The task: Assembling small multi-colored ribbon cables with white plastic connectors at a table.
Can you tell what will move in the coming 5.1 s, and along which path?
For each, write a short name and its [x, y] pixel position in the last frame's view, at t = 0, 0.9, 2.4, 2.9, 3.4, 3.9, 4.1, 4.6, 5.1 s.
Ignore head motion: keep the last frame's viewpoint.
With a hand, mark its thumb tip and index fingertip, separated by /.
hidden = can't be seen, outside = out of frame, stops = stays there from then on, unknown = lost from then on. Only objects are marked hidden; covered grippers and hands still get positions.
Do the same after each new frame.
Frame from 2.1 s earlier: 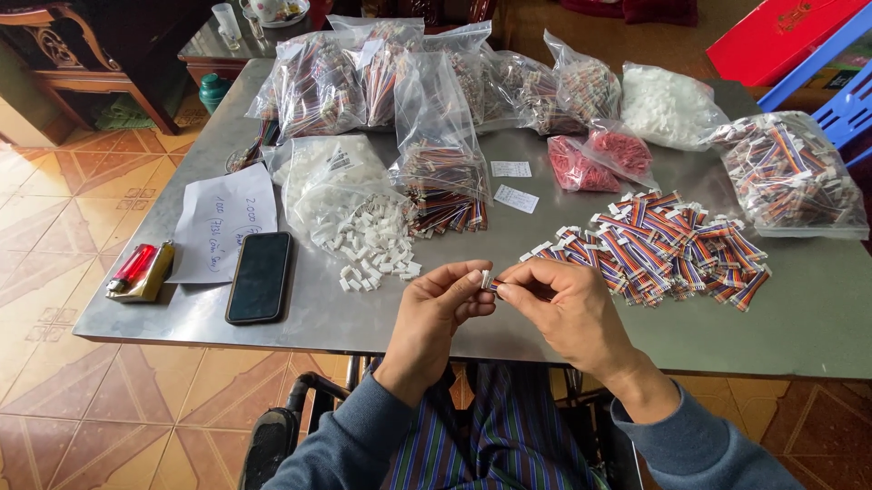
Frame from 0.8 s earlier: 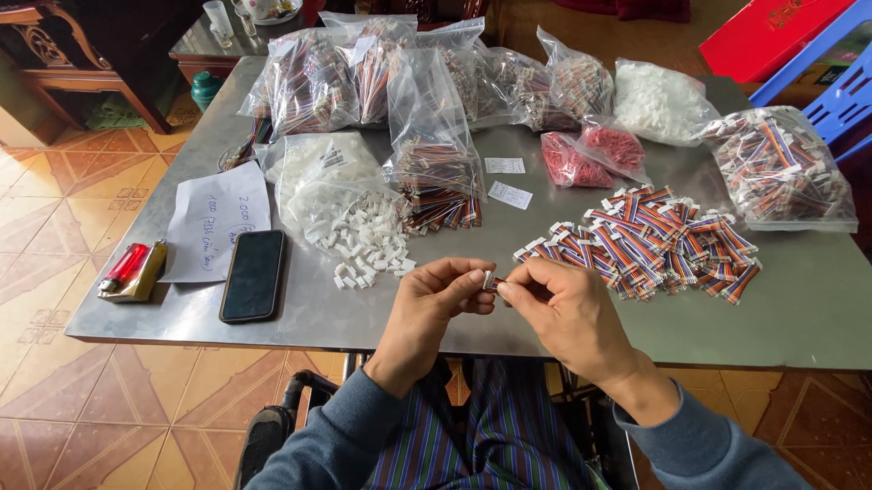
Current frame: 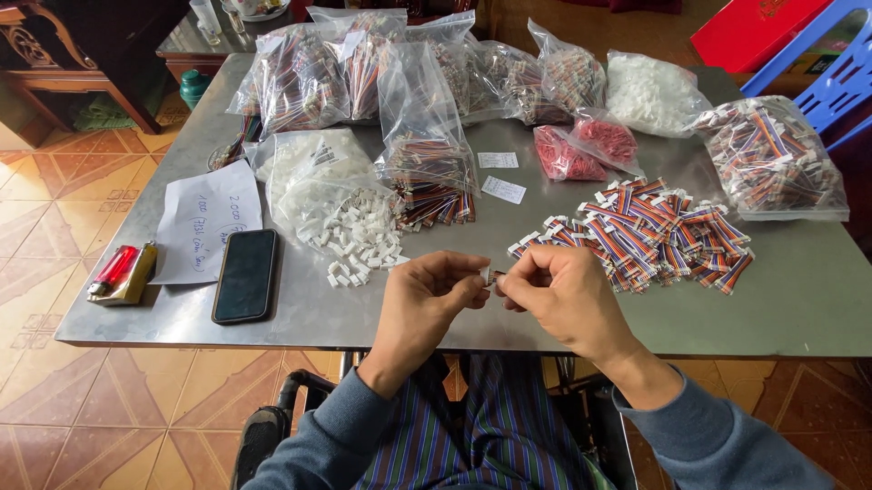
multi-colored ribbon cable: [499, 278] [499, 273] [487, 285] [479, 297] [484, 296] [491, 295] [521, 271] [533, 259] hidden
white plastic connector: [485, 275] [489, 273] [481, 281] [474, 291] [476, 291] [503, 270] [513, 262] [520, 248] hidden
left hand: [485, 281]/[486, 263] [483, 274]/[489, 259] [478, 274]/[486, 279] [465, 281]/[474, 298] [469, 281]/[479, 300] [485, 278]/[491, 299] [491, 238]/[474, 221] [448, 202]/[447, 204] [444, 245]/[445, 250]
right hand: [500, 282]/[508, 299] [498, 276]/[505, 284] [487, 287]/[480, 305] [479, 291]/[477, 310] [475, 302]/[482, 316] [490, 289]/[488, 305] [518, 267]/[511, 278] [537, 257]/[534, 255] [499, 260]/[498, 244]

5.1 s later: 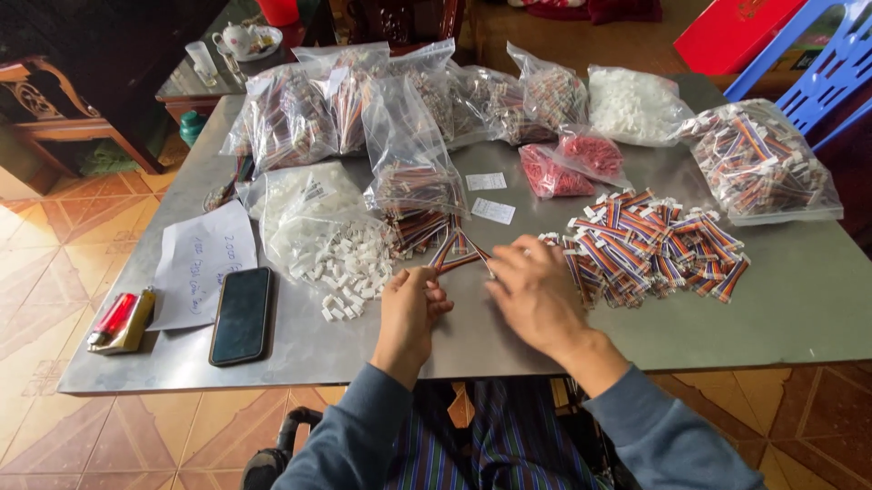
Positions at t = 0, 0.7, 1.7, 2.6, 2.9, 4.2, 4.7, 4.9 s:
multi-colored ribbon cable: [441, 253] [444, 288] [470, 329] [479, 374] [487, 378] [467, 332] [473, 317] [475, 312]
white plastic connector: hidden hidden hidden hidden hidden hidden [430, 311] [458, 306]
multi-colored ribbon cable: [459, 261] [433, 260] stops
left hand: [434, 272]/[435, 277] [442, 316]/[442, 320] [470, 355]/[466, 363] [467, 336]/[455, 341] [469, 336]/[454, 346] [327, 318]/[323, 311] [438, 316]/[434, 307] [453, 305]/[460, 297]
right hand: [489, 284]/[487, 268] [457, 284]/[447, 301] [462, 313]/[471, 321] [455, 347]/[471, 362] [455, 349]/[485, 364] [464, 335]/[467, 345] [472, 318]/[477, 334] [474, 313]/[479, 327]

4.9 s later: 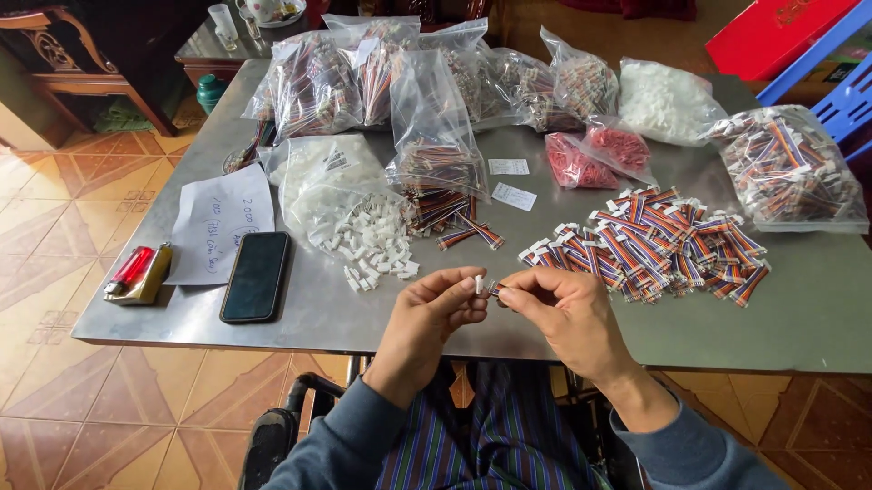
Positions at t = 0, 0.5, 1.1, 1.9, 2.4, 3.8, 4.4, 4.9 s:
white plastic connector: [478, 284] [491, 284] [492, 285] [496, 290] [492, 289] stops
left hand: [474, 282]/[481, 275] [484, 279]/[492, 273] [486, 281]/[495, 275] [493, 294]/[497, 276] [487, 293]/[494, 278] [486, 276]/[495, 289] [475, 273]/[483, 298] [480, 278]/[488, 299]
right hand: [498, 290]/[501, 305] [507, 287]/[506, 303] [508, 294]/[508, 305] [504, 297]/[512, 310] [499, 300]/[503, 313] [490, 291]/[486, 309] [482, 295]/[485, 309] [485, 303]/[487, 313]

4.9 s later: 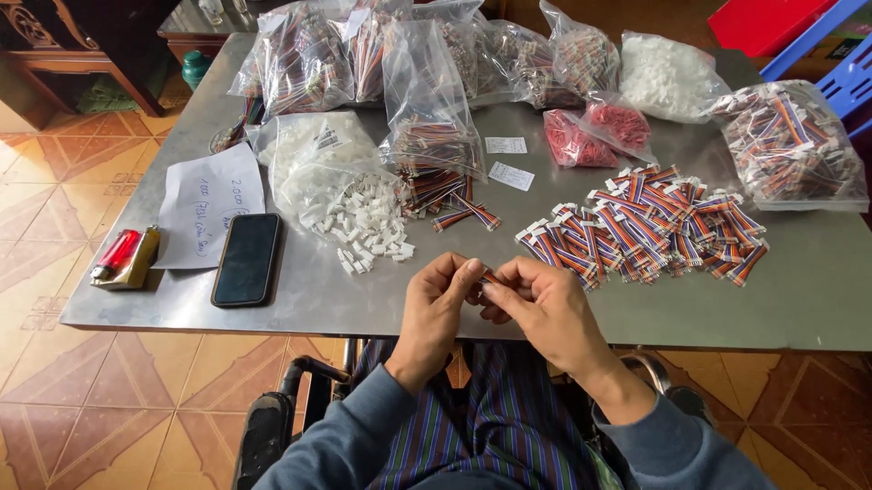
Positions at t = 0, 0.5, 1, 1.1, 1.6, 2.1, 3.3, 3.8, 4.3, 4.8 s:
multi-colored ribbon cable: [490, 282] [498, 297] [489, 282] [498, 283] [549, 241] hidden hidden hidden hidden hidden
white plastic connector: [484, 272] hidden hidden hidden [530, 226] hidden hidden hidden hidden hidden
multi-colored ribbon cable: [478, 211] [478, 211] [478, 211] [478, 211] [487, 219] [495, 227] [502, 261] [497, 294] [490, 326] [501, 341]
left hand: [478, 260]/[485, 282] [485, 265]/[489, 285] [484, 264]/[492, 286] [493, 265]/[499, 286] [464, 243]/[461, 234] [491, 260]/[475, 241] [492, 289]/[463, 273] [489, 320]/[476, 300] [494, 292]/[476, 302] [492, 293]/[486, 300]
right hand: [483, 286]/[485, 296] [489, 275]/[484, 288] [482, 285]/[481, 298] [495, 285]/[492, 293] [546, 254]/[547, 229] [495, 250]/[494, 250] [484, 288]/[484, 289] [488, 285]/[506, 299] [475, 301]/[487, 314] [474, 309]/[500, 324]

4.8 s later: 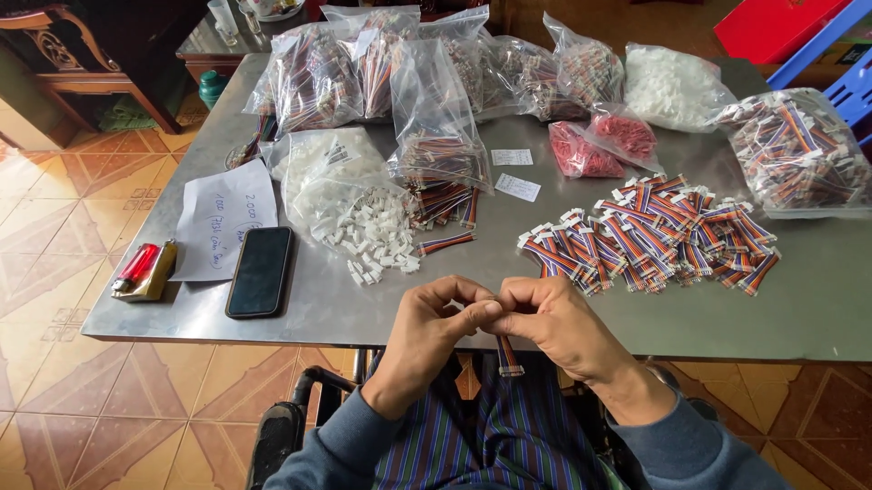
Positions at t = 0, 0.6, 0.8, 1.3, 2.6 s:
multi-colored ribbon cable: [505, 351] [477, 306] [466, 309] [500, 295] [500, 276]
white plastic connector: hidden hidden hidden [387, 274] [486, 272]
left hand: [496, 304]/[490, 311] [473, 300]/[462, 319] [465, 302]/[458, 320] [405, 274]/[400, 264] [481, 270]/[485, 267]
right hand: [479, 320]/[505, 334] [475, 313]/[477, 317] [467, 311]/[471, 327] [497, 296]/[503, 310] [507, 279]/[510, 290]

